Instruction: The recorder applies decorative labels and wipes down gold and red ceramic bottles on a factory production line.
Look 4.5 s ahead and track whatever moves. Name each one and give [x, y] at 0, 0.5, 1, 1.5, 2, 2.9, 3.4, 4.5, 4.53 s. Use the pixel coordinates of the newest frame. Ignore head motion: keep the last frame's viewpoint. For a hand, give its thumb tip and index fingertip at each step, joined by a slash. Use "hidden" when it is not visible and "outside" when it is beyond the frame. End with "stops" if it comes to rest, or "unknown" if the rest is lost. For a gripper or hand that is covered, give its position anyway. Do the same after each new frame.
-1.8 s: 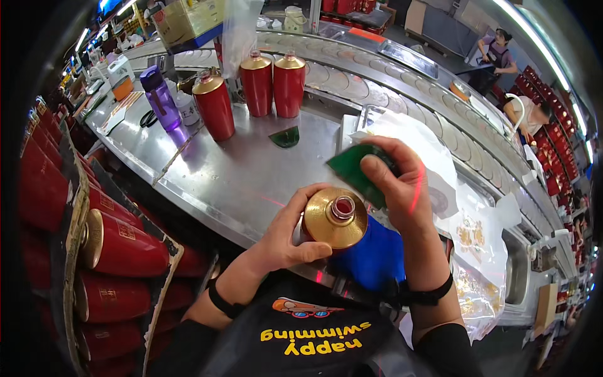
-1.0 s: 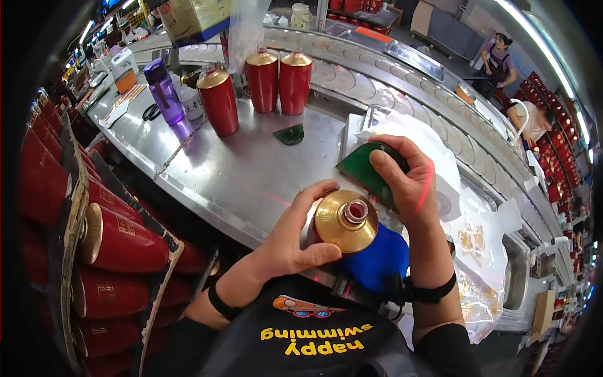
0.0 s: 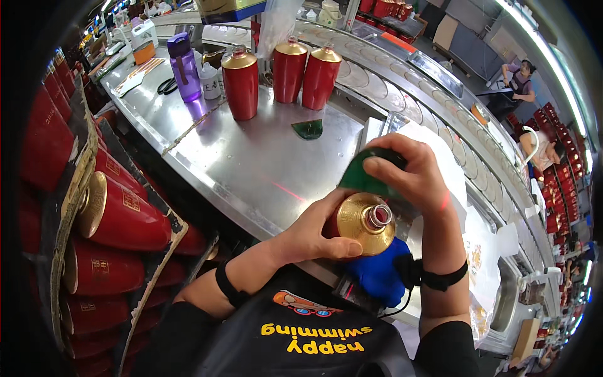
green plastic scraper: [367, 170] [359, 165] [365, 165] [359, 172] [383, 169] [376, 177] [376, 175] [371, 263] [370, 262]
left hand: [360, 248]/[369, 195] [354, 242]/[371, 197] [357, 249]/[366, 192] [354, 246]/[356, 189] [363, 248]/[360, 189] [360, 260]/[354, 232] [355, 258]/[351, 234] [371, 245]/[352, 186] [372, 246]/[352, 186]
right hand: [362, 169]/[363, 157] [359, 161]/[360, 150] [363, 157]/[365, 149] [361, 164]/[364, 153] [384, 160]/[387, 153] [383, 165]/[383, 162] [383, 165]/[386, 159] [376, 280]/[371, 267] [376, 278]/[373, 265]

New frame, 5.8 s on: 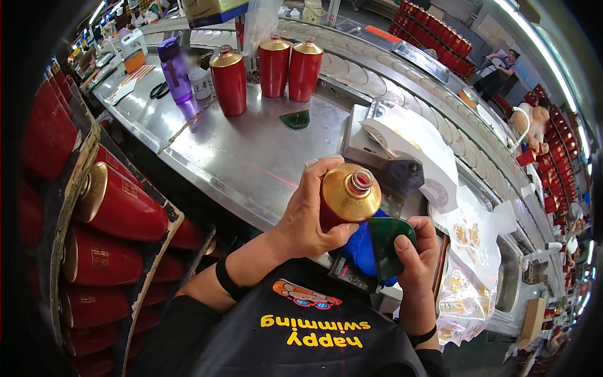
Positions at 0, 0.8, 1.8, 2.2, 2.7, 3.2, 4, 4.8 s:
green plastic scraper: [389, 245] [388, 247] [391, 241] [392, 219] [376, 219] [374, 219] [373, 222] hidden
left hand: [348, 225]/[334, 162] [341, 223]/[340, 166] [342, 221]/[333, 159] [341, 222]/[335, 161] [342, 225]/[331, 161] [345, 225]/[327, 162] [343, 222]/[323, 161] [315, 199]/[332, 160]
right hand: [396, 239]/[403, 227] [396, 240]/[402, 229] [397, 239]/[403, 220] [396, 225]/[404, 198] [356, 228]/[379, 183] [348, 229]/[377, 181] [347, 228]/[377, 183] [349, 228]/[366, 181]

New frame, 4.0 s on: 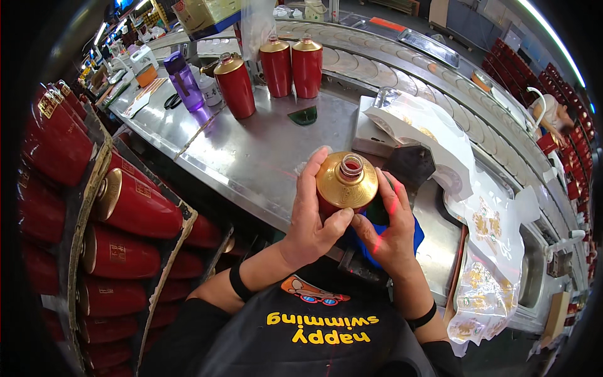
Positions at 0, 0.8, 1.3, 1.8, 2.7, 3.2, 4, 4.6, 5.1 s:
green plastic scraper: [376, 211] hidden hidden hidden hidden hidden hidden hidden [391, 197]
left hand: [344, 212]/[321, 151] [312, 189]/[330, 150] [312, 189]/[325, 150] [310, 189]/[327, 150] [312, 189]/[325, 152] [311, 190]/[324, 151] [312, 192]/[325, 151] [323, 207]/[322, 180] [325, 195]/[322, 183]
right hand: [351, 218]/[377, 169] [350, 218]/[368, 169] [357, 210]/[365, 169] [356, 207]/[360, 170] unknown

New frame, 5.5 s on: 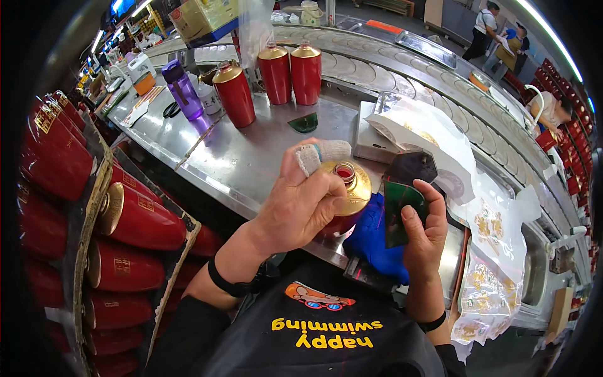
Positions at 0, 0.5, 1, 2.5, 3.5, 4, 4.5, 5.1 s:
green plastic scraper: [402, 210] [398, 217] [381, 220] [393, 177] [390, 188] [393, 175] [387, 166] [371, 170]
left hand: [343, 199]/[339, 188] [338, 183]/[331, 176] [333, 183]/[327, 178] [335, 219]/[330, 188] [336, 231]/[330, 201] [331, 228]/[311, 181] [350, 225]/[319, 159] [335, 236]/[313, 198]
right hand: [403, 209]/[413, 183] [394, 220]/[412, 196] [380, 225]/[382, 208] [391, 199]/[366, 180] [382, 210]/[362, 196] [393, 200]/[374, 183] [388, 156]/[390, 140] [377, 158]/[373, 148]

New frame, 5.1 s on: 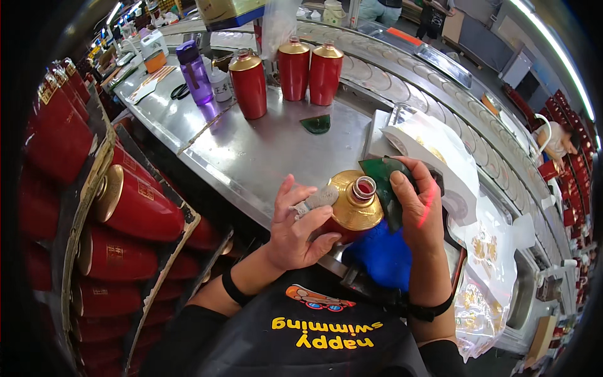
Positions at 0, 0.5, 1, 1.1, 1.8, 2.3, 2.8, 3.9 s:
red ceramic bottle with gold top: [352, 205] [355, 203] [354, 203] [355, 202] [355, 205] [352, 204] [366, 210] [362, 209]
green plastic scraper: [385, 185] [367, 242] [362, 232] [380, 268] [405, 178] [390, 177] [370, 151] [426, 197]
left hand: [342, 246]/[326, 207] [356, 238]/[343, 165] [356, 240]/[328, 153] [359, 237]/[328, 149] [354, 242]/[325, 158] [363, 250]/[334, 188] [356, 241]/[368, 184] [348, 238]/[362, 179]
right hand: [393, 174]/[389, 162] [383, 251]/[376, 240] [372, 247]/[366, 233] [374, 264]/[375, 248] [412, 165]/[405, 161] [391, 169]/[392, 163] [367, 151]/[365, 139] [426, 196]/[433, 186]

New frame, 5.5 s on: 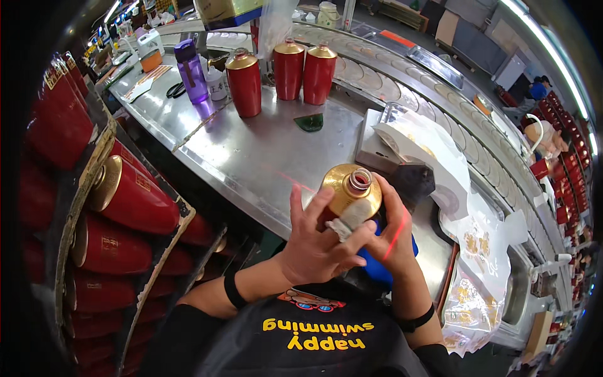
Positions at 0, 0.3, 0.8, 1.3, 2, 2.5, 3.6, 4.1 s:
green plastic scraper: hidden [410, 190] [371, 162] [355, 141] [377, 169] [406, 234] [375, 219] [420, 213]
left hand: [364, 262]/[369, 227] [358, 240]/[322, 169] [355, 226]/[351, 174] [348, 220]/[358, 168] [341, 216]/[362, 171] [354, 237]/[344, 168] [358, 238]/[327, 156] [354, 244]/[339, 167]
right hand: [344, 229]/[373, 175] [396, 195]/[412, 166] [381, 156]/[379, 137] [354, 145]/[346, 127] [387, 154]/[386, 144] [390, 231]/[400, 220] [376, 248]/[377, 234] [416, 215]/[424, 194]

